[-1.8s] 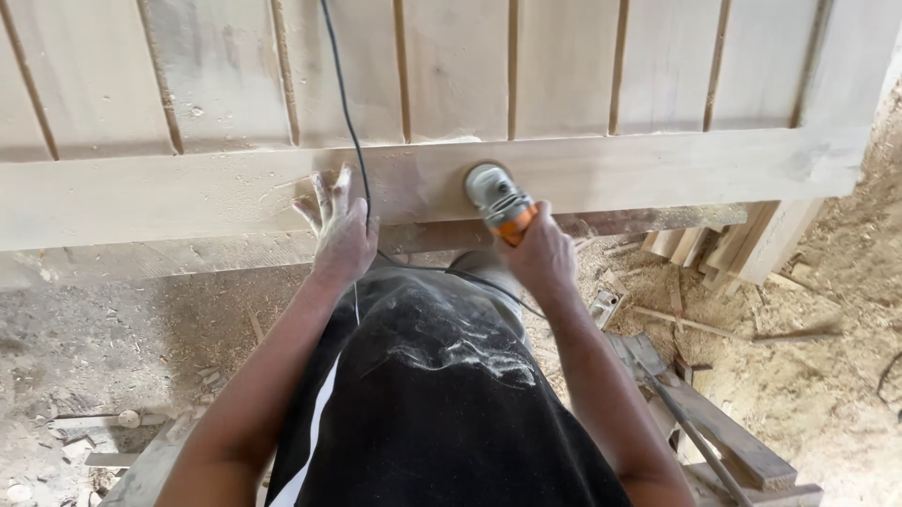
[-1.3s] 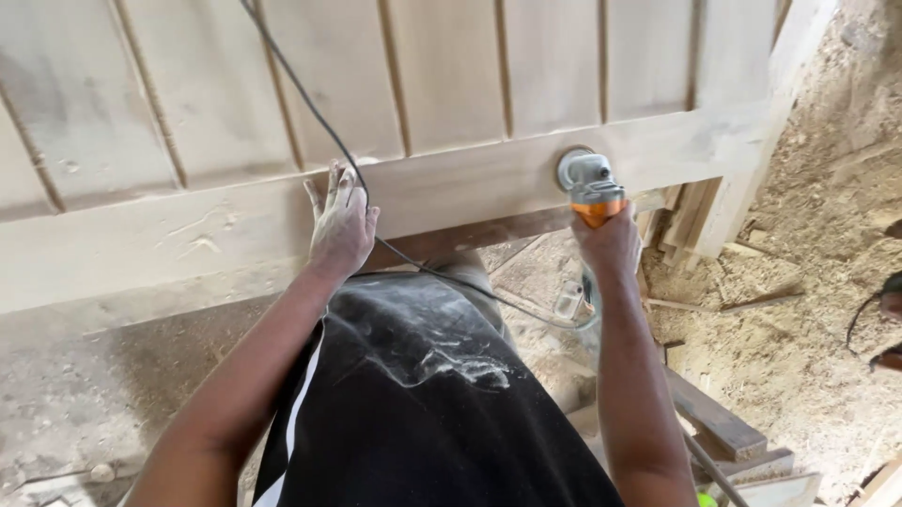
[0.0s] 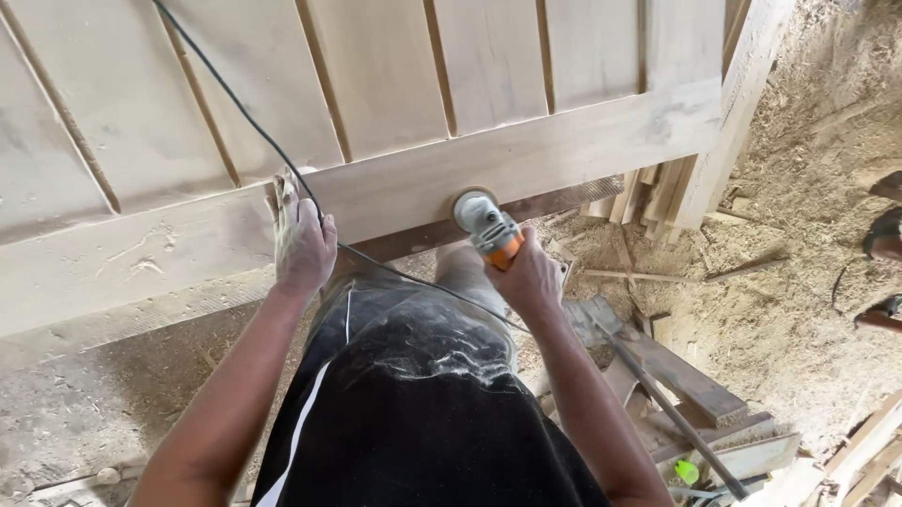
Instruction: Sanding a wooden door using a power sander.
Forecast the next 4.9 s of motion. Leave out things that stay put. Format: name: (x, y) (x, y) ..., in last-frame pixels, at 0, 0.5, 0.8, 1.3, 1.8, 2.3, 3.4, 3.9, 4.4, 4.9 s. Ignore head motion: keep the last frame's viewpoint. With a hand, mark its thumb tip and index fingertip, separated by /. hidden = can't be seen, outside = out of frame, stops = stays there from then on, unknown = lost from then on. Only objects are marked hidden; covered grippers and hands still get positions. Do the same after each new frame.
orange and grey power sander: (500, 245) (632, 208) (697, 171) (637, 184) (639, 199) (658, 202) (598, 158) (700, 129) (731, 137) (593, 152)
black power cord: (313, 201) (385, 162) (414, 127) (341, 79) (379, 106) (422, 137) (410, 174) (432, 163) (436, 162) (419, 171)
left hand: (329, 214)/(314, 212) (398, 162)/(371, 132) (425, 127)/(388, 92) (308, 26)/(310, 34) unknown
right hand: (488, 265)/(516, 244) (609, 217)/(645, 208) (674, 180)/(707, 175) (616, 190)/(656, 175) (615, 198)/(635, 190) (636, 211)/(670, 202) (587, 178)/(616, 148) (678, 146)/(714, 126) (702, 150)/(735, 138) (578, 173)/(609, 153)

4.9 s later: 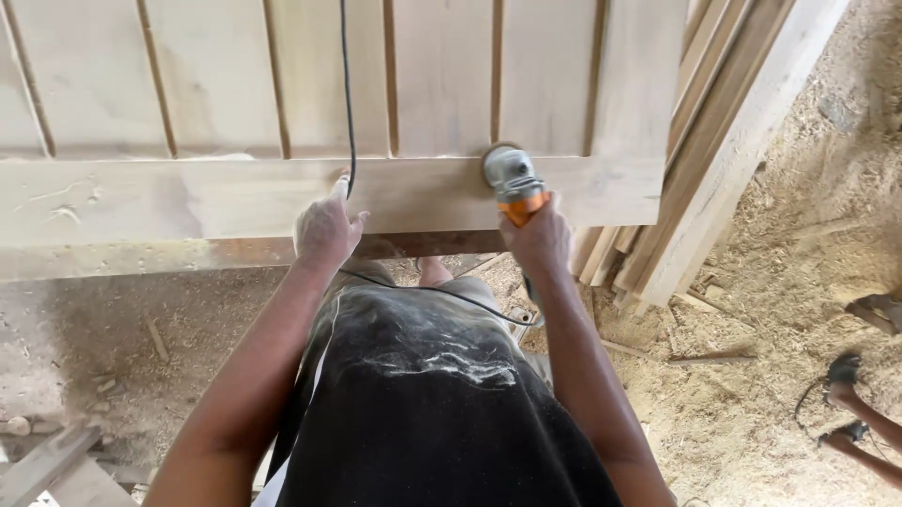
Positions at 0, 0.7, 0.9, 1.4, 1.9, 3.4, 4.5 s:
orange and grey power sander: (523, 203) (505, 229) (537, 233) (643, 221) (619, 226) (622, 231) (542, 255)
black power cord: (351, 183) (324, 185) (350, 186) (389, 185) (395, 183) (388, 183) (320, 180)
left hand: (365, 217)/(339, 171) (343, 218)/(316, 173) (368, 221)/(341, 173) (413, 221)/(381, 172) (418, 219)/(386, 174) (411, 219)/(380, 173) (339, 204)/(308, 165)
right hand: (504, 219)/(539, 207) (492, 249)/(523, 230) (522, 247)/(556, 232) (618, 233)/(654, 226) (605, 237)/(642, 231) (600, 243)/(635, 240) (521, 267)/(554, 255)

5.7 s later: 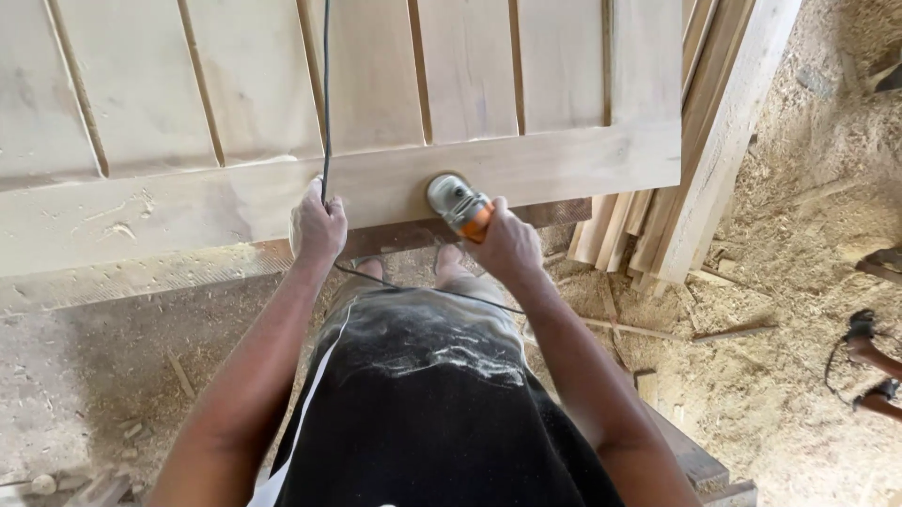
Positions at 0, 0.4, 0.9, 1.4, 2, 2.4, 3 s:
orange and grey power sander: (474, 218) (569, 208) (677, 186) (533, 186) (518, 198) (682, 178) (517, 202)
black power cord: (326, 183) (401, 182) (431, 173) (342, 186) (307, 174) (415, 163) (297, 193)
left hand: (337, 198)/(318, 177) (413, 203)/(387, 165) (446, 204)/(420, 155) (350, 185)/(327, 155) (310, 178)/(293, 154) (422, 175)/(418, 158) (297, 194)/(311, 212)
right hand: (470, 241)/(494, 215) (556, 227)/(586, 205) (650, 194)/(686, 188) (515, 200)/(546, 188) (500, 214)/(531, 201) (659, 184)/(685, 185) (500, 218)/(535, 199)

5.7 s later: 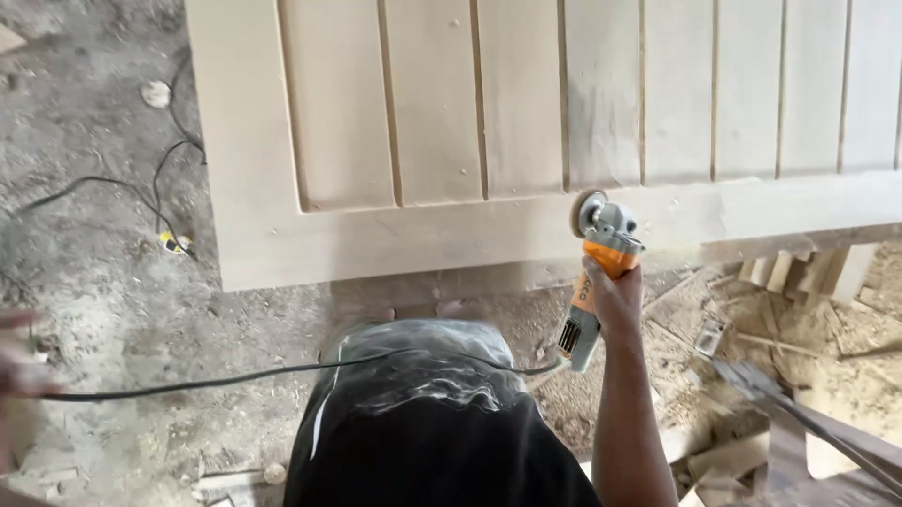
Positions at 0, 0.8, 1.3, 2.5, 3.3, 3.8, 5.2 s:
orange and grey power sander: (609, 256) (501, 255) (608, 239) (689, 245) (559, 259) (691, 247) (744, 258)
black power cord: (268, 373) (345, 432) (416, 375) (448, 333) (396, 332) (470, 319) (459, 328)
left hand: (20, 360)/(43, 367) (352, 360)/(349, 365) (389, 329)/(386, 343) (405, 326)/(404, 340) (351, 333)/(348, 352) (426, 307)/(422, 327) (416, 322)/(409, 338)
right hand: (588, 259)/(607, 252) (497, 271)/(520, 242) (605, 255)/(626, 228) (669, 254)/(700, 249) (547, 273)/(575, 258) (677, 262)/(705, 250) (726, 263)/(752, 265)

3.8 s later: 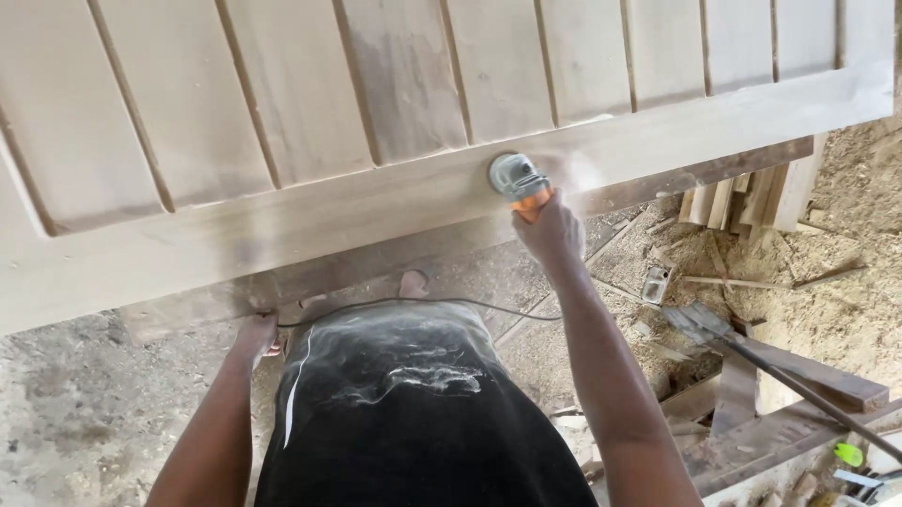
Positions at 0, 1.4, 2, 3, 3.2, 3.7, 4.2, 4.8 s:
orange and grey power sander: (530, 199) (599, 201) (590, 218) (588, 208) (576, 207) (454, 235) (325, 290) (473, 243)
black power cord: (338, 310) (329, 322) (329, 326) (301, 334) (300, 332) (300, 333) (288, 334) (319, 328)
left hand: (277, 307)/(281, 328) (269, 325)/(271, 342) (275, 313)/(278, 330) (273, 320)/(274, 331) (276, 320)/(284, 333) (267, 319)/(269, 330) (255, 328)/(260, 331) (262, 329)/(266, 337)
right hand: (517, 218)/(547, 199) (578, 209)/(611, 207) (572, 230)/(604, 222) (571, 220)/(608, 209) (555, 219)/(591, 212) (443, 251)/(477, 232) (322, 312)/(345, 278) (464, 264)/(493, 241)

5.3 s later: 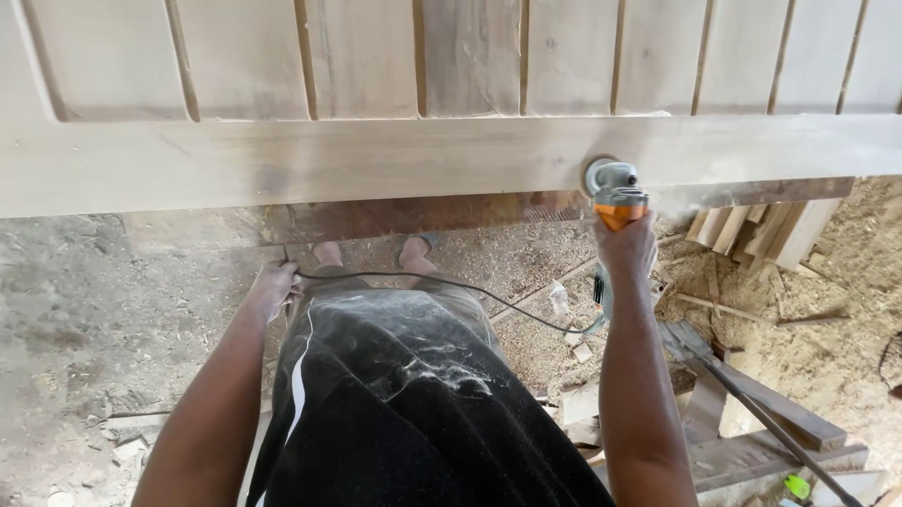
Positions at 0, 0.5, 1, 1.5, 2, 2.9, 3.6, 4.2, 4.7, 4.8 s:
orange and grey power sander: (620, 211) (585, 193) (340, 203) (447, 203) (610, 202) (332, 177) (577, 225) (571, 193) (240, 167) (175, 169)
black power cord: (352, 275) (328, 276) (279, 271) (285, 267) (325, 259) (274, 263) (330, 261) (233, 288) (76, 259) (33, 241)
left hand: (299, 262)/(303, 273) (266, 272)/(274, 279) (235, 256)/(242, 264) (229, 269)/(234, 278) (273, 255)/(278, 263) (224, 264)/(229, 267) (275, 254)/(275, 270) (133, 282)/(139, 286) outside outside
right hand: (595, 220)/(636, 215) (558, 200)/(602, 199) (331, 231)/(363, 200) (433, 222)/(467, 203) (587, 208)/(629, 201) (329, 203)/(355, 171) (557, 236)/(593, 230) (543, 204)/(591, 207) (212, 182)/(263, 164) (150, 188)/(202, 166)

